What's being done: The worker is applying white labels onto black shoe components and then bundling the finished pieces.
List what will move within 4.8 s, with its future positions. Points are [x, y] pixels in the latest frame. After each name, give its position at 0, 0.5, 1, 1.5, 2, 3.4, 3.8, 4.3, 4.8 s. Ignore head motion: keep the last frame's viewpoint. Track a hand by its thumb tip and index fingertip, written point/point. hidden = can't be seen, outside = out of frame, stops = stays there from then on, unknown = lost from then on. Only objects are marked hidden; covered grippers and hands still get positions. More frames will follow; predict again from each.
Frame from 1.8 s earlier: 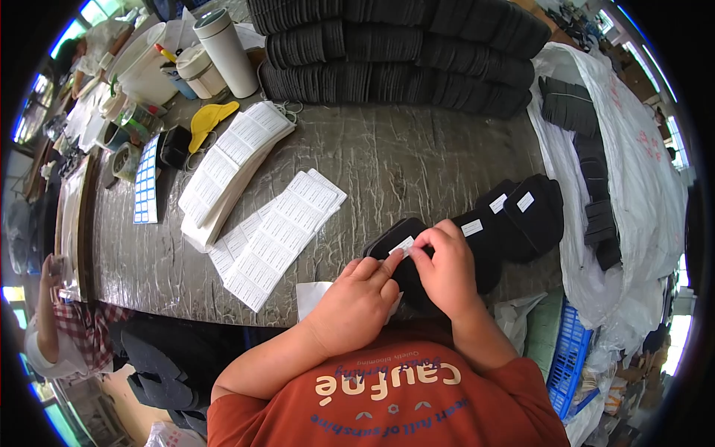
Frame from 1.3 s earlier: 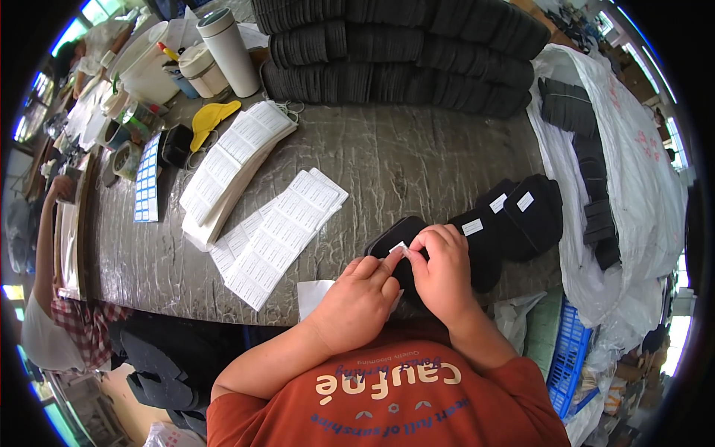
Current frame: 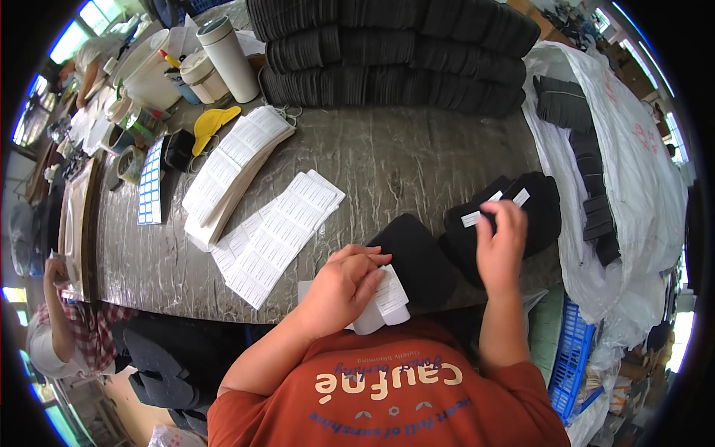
black shoe piece: [413, 259] [413, 259] [413, 259] [411, 260] [450, 244] [481, 231] [481, 231] hidden hidden
black shoe piece: hidden hidden hidden hidden [408, 263] [408, 263] [413, 260] [479, 232] [479, 232]
white label backing strip: [382, 302] [292, 306] [289, 303] [303, 273] [302, 289] [301, 274] [307, 268] [387, 301] [387, 319]
small white label: hidden [411, 243] [400, 247] [403, 241] [447, 223] [472, 212] [472, 212] hidden hidden
small white label: hidden hidden hidden hidden hidden [399, 242] [404, 241] [475, 213] [475, 213]
small white label: hidden hidden hidden hidden hidden hidden hidden [397, 276] [402, 250]
left hand: [378, 279]/[373, 283] [381, 297]/[373, 293] [385, 298]/[377, 290] [396, 292]/[385, 285] [383, 293]/[378, 289] [395, 294]/[384, 288] [387, 296]/[379, 289] [386, 284]/[381, 278] [384, 310]/[373, 300]
right hand: [475, 221]/[482, 210] [416, 235]/[421, 234] [405, 237]/[409, 237] [416, 226]/[423, 211] [463, 209]/[470, 207] [407, 237]/[409, 232] [418, 225]/[428, 219] [415, 263]/[417, 260] [410, 240]/[412, 242]

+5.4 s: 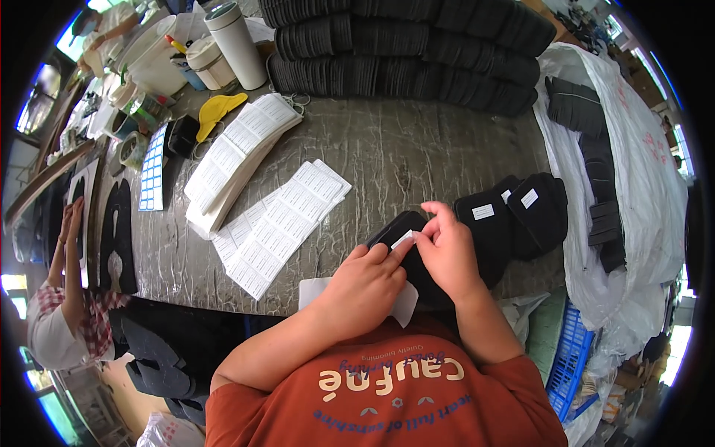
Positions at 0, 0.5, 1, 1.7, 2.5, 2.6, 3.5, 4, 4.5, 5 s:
large stack of labeled black shoe pieces: [532, 213] [532, 213] [532, 213] [532, 213] [532, 213] [516, 213] [515, 213] [495, 249] [510, 227] [502, 231]
small stack of labeled black shoe pieces: [487, 232] [487, 232] [487, 232] [470, 226] [457, 197] [461, 185] stops
stack of unlabeled black shoe pieces: [416, 265] [416, 265] [405, 230] [363, 130] stops
black shoe piece: [414, 259] [467, 240] [480, 233] hidden hidden hidden hidden hidden hidden hidden
white label backing strip: [400, 304] [381, 315] [494, 300] hidden hidden hidden hidden hidden hidden hidden
small white label: [404, 240] [459, 219] [477, 213] [465, 199] [460, 176] [464, 167] stops
left hand: [390, 290]/[387, 284] [380, 291]/[376, 285] [410, 285]/[444, 254] [440, 237]/[425, 220] [416, 193]/[415, 141] [450, 216]/[440, 177] [513, 221]/[486, 182] [450, 272]/[513, 224] [494, 213]/[477, 166] [481, 220]/[467, 171]
right hand: [417, 233]/[421, 219] [473, 208]/[482, 203] [525, 308]/[530, 299] [440, 258]/[469, 236] [534, 194]/[564, 183] [528, 195]/[554, 185] [501, 227]/[527, 206] [478, 295]/[532, 230] [490, 278]/[533, 211] [480, 270]/[535, 218]

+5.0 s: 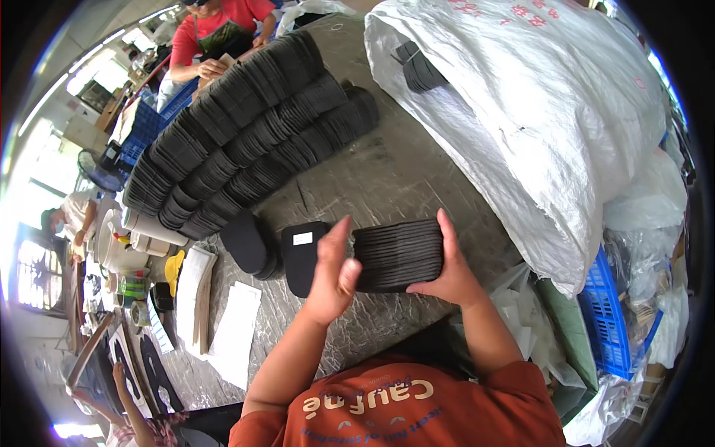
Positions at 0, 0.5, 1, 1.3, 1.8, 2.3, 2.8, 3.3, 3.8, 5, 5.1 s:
large stack of labeled black shoe pieces: [397, 256] [360, 319] [353, 295] [356, 293] [353, 316] [355, 259] [260, 293] [369, 220] [332, 243] [296, 292] [308, 293]
small stack of labeled black shoe pieces: [304, 257] [330, 247] hidden hidden hidden hidden hidden hidden hidden hidden hidden
rubber band: hidden hidden hidden hidden hidden hidden hidden [286, 275] [320, 274] [304, 288] [312, 290]
small white label: [303, 238] [341, 246] hidden hidden hidden hidden hidden hidden hidden hidden hidden
left hand: [354, 267]/[336, 224] [323, 273]/[308, 238] [341, 290]/[331, 248] [360, 348]/[327, 263] [358, 337]/[345, 275] [229, 239]/[228, 237] [252, 282]/[250, 266] [237, 297]/[257, 292] [291, 333]/[288, 298] [283, 319]/[302, 299] [292, 312]/[303, 306]
right hand: [408, 298]/[437, 213] [384, 349]/[384, 266] [374, 344]/[371, 253] [373, 336]/[377, 251] [382, 334]/[322, 275] [405, 300]/[369, 215] [369, 309]/[310, 291] [431, 204]/[353, 175] [350, 260]/[337, 215] [316, 308]/[330, 286] [321, 308]/[333, 284]

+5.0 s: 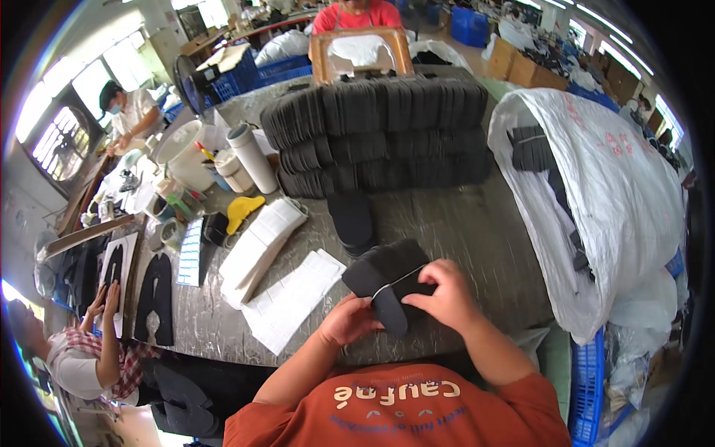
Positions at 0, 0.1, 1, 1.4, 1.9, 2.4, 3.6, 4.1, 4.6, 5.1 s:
large stack of labeled black shoe pieces: [388, 282] [390, 287] [368, 272] [277, 64] [283, 77] [284, 79] [284, 95] [284, 95] [284, 95] hidden
stack of unlabeled black shoe pieces: [353, 222] [353, 222] hidden hidden hidden hidden [402, 253] [406, 315] [402, 314] [398, 313]
white label sheet: [295, 302] [295, 302] [295, 302] [295, 302] [295, 302] [295, 302] [295, 302] [307, 289] [336, 311] [346, 339]
rubber band: [397, 280] [395, 286] [367, 275] [282, 53] [290, 65] [291, 64] hidden hidden hidden hidden
left hand: [360, 301]/[377, 291] [361, 300]/[369, 299] [367, 319]/[328, 268] [271, 78]/[247, 68] [275, 82]/[265, 76] [273, 83]/[267, 82] [392, 318]/[380, 280] [305, 271]/[302, 269] [340, 296]/[338, 300] [363, 311]/[359, 319]
right hand: [406, 300]/[430, 285] [403, 303]/[424, 286] [393, 316]/[407, 261] [304, 78]/[314, 52] [309, 77]/[312, 62] [322, 68]/[325, 59] [417, 270]/[421, 241] [414, 319]/[430, 300] [368, 314]/[376, 303] [381, 327]/[382, 320]

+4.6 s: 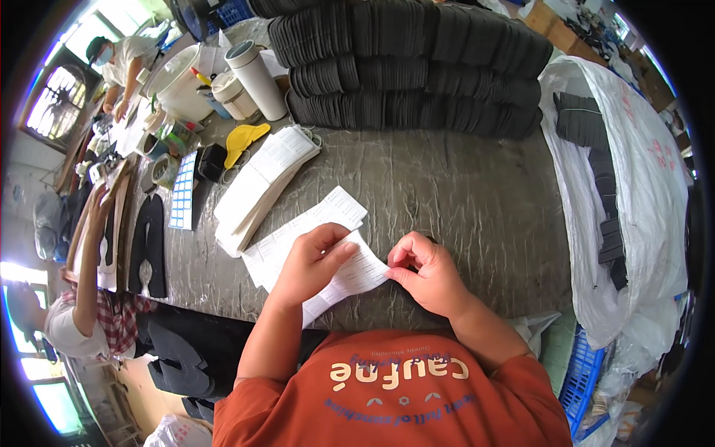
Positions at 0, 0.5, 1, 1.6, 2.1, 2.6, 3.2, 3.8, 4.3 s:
black shoe piece: hidden [422, 279] [422, 279] [422, 279] [422, 279] [441, 273] [478, 245] stops
white label sheet: [349, 275] [355, 307] [363, 324] [313, 314] [317, 308] [320, 299] [368, 309] [383, 328] [387, 325]
small white label: hidden hidden [441, 250] [416, 269] [414, 264] [434, 254] [475, 227] stops
left hand: [352, 248]/[348, 251] [377, 266]/[370, 274] [379, 294]/[372, 291] [396, 318]/[392, 306] [406, 309]/[399, 301] [391, 305]/[386, 301] [393, 281]/[385, 290] [396, 314]/[389, 307] [399, 312]/[393, 305]
right hand: [383, 274]/[395, 263] [396, 289]/[399, 282] [443, 250]/[443, 251] [424, 261]/[423, 258] [425, 259]/[430, 241] [452, 239]/[462, 237] [404, 296]/[406, 288] [422, 262]/[424, 263] [419, 263]/[422, 260]

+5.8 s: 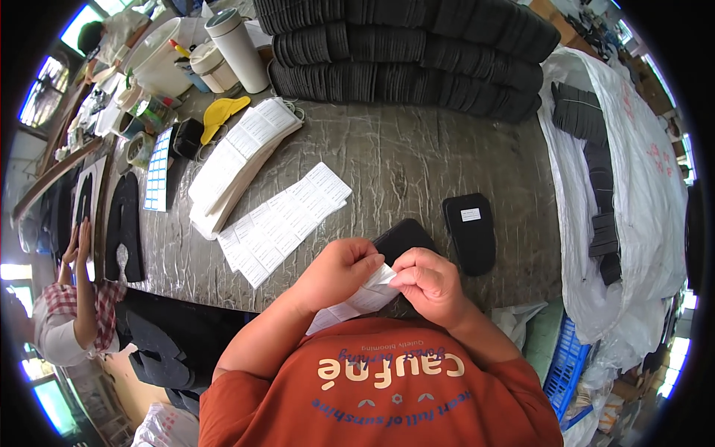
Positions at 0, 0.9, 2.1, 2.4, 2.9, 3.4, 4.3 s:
white label sheet: [360, 299] [375, 319] [380, 283] [385, 294] [370, 282] [292, 294] [300, 293]
small white label: hidden [400, 251] [467, 213] stops
small white label: hidden hidden hidden hidden [362, 259] [419, 237] [391, 252]
left hand: [380, 265]/[376, 273] [379, 296]/[376, 288] [381, 276]/[381, 268] [377, 284]/[384, 267] [377, 272]/[393, 241] [368, 310]/[366, 301] [369, 300]/[372, 289]
right hand: [391, 283]/[395, 279] [406, 243]/[409, 240] [397, 260]/[402, 251] [391, 265]/[390, 263] [372, 284]/[372, 266] [423, 233]/[426, 234] [397, 246]/[401, 238]

